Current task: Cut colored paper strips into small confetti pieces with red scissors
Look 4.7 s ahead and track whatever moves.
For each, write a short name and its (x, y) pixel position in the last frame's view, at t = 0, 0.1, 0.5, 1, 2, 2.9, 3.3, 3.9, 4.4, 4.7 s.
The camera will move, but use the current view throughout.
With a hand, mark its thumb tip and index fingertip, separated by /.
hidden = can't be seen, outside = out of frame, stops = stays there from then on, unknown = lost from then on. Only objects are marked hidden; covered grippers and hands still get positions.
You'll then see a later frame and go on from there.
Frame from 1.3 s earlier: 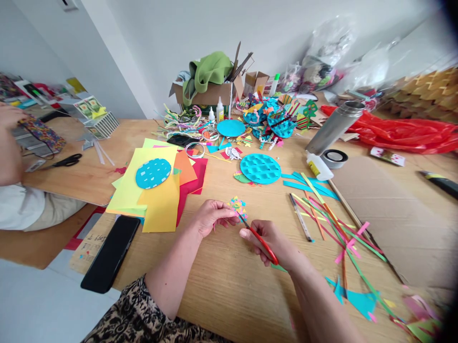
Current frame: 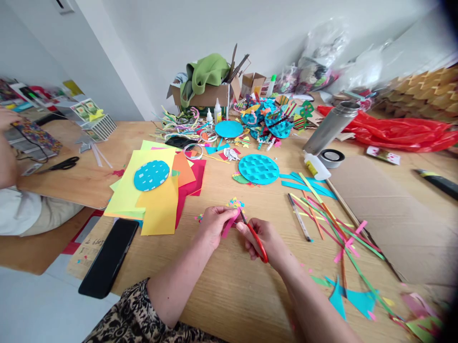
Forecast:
right hand: (234, 224)/(247, 235) (234, 224)/(247, 235) (235, 224)/(248, 235) (235, 223)/(250, 234) (237, 234)/(252, 242) (235, 235)/(252, 242) (235, 235)/(252, 241) (237, 230)/(253, 238) (235, 225)/(246, 236) (235, 225)/(246, 235)

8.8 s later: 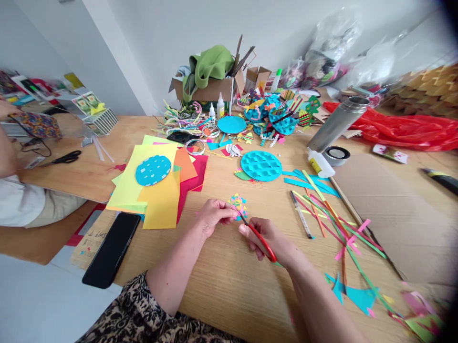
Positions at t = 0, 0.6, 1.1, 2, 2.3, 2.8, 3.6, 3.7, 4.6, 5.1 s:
pink paper strip: (228, 218) (228, 218) (229, 214) (235, 217) (235, 216) (235, 217) (238, 213) (237, 212) (232, 216) (232, 216)
right hand: (236, 228)/(251, 236) (235, 227)/(252, 235) (238, 221)/(252, 232) (235, 220)/(246, 230) (235, 220)/(246, 231) (236, 219)/(248, 231) (239, 216)/(251, 229) (240, 216)/(252, 229) (238, 226)/(250, 234) (236, 228)/(250, 235)

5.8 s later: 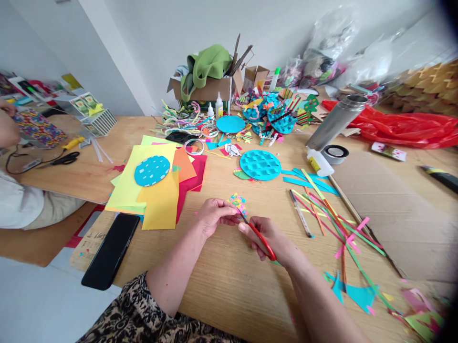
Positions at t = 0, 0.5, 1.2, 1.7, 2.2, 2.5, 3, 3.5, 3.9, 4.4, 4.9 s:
right hand: (236, 227)/(252, 235) (236, 226)/(252, 234) (236, 221)/(249, 231) (236, 221)/(249, 231) (236, 221)/(249, 231) (236, 220)/(248, 230) (235, 221)/(249, 230) (235, 221)/(248, 231) (236, 220)/(250, 230) (237, 218)/(251, 229) (236, 228)/(249, 236)

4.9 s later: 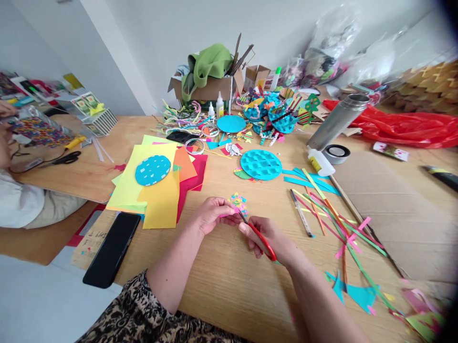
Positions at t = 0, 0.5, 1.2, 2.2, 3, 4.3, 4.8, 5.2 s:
red-handled scissors: (258, 233) (257, 234) (257, 236) (261, 228) (281, 214) outside outside (402, 301)
pink paper strip: (229, 214) (229, 216) (228, 217) (219, 203) (220, 202) (293, 247) (319, 251) (319, 251)
left hand: (237, 212)/(237, 212) (237, 213)/(237, 215) (238, 214)/(237, 216) (228, 196)/(228, 199) (228, 194)/(227, 194) (288, 249)/(287, 249) (311, 243)/(311, 242) (298, 270)/(306, 266)
right hand: (236, 227)/(249, 235) (235, 230)/(250, 236) (235, 230)/(251, 237) (240, 219)/(254, 232) (274, 199)/(268, 211) (452, 286)/(450, 290) (451, 287)/(449, 290) unknown

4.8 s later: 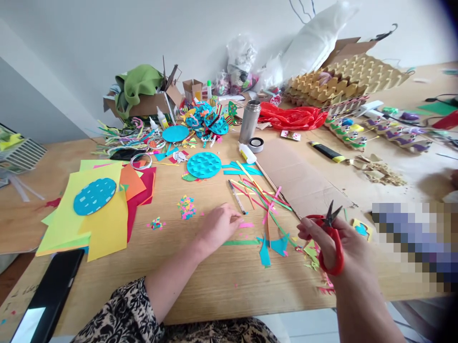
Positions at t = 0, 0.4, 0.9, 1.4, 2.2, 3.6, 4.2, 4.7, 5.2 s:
red-handled scissors: (328, 235) (287, 237) (252, 239) (259, 233) (260, 231) hidden (245, 168) stops
left hand: (241, 218)/(243, 218) (229, 243)/(236, 238) (226, 247)/(230, 245) (183, 222)/(192, 210) (183, 217)/(192, 205) (176, 211)/(183, 199) (161, 206)/(162, 196) (174, 212)/(183, 205) (174, 214)/(183, 206)

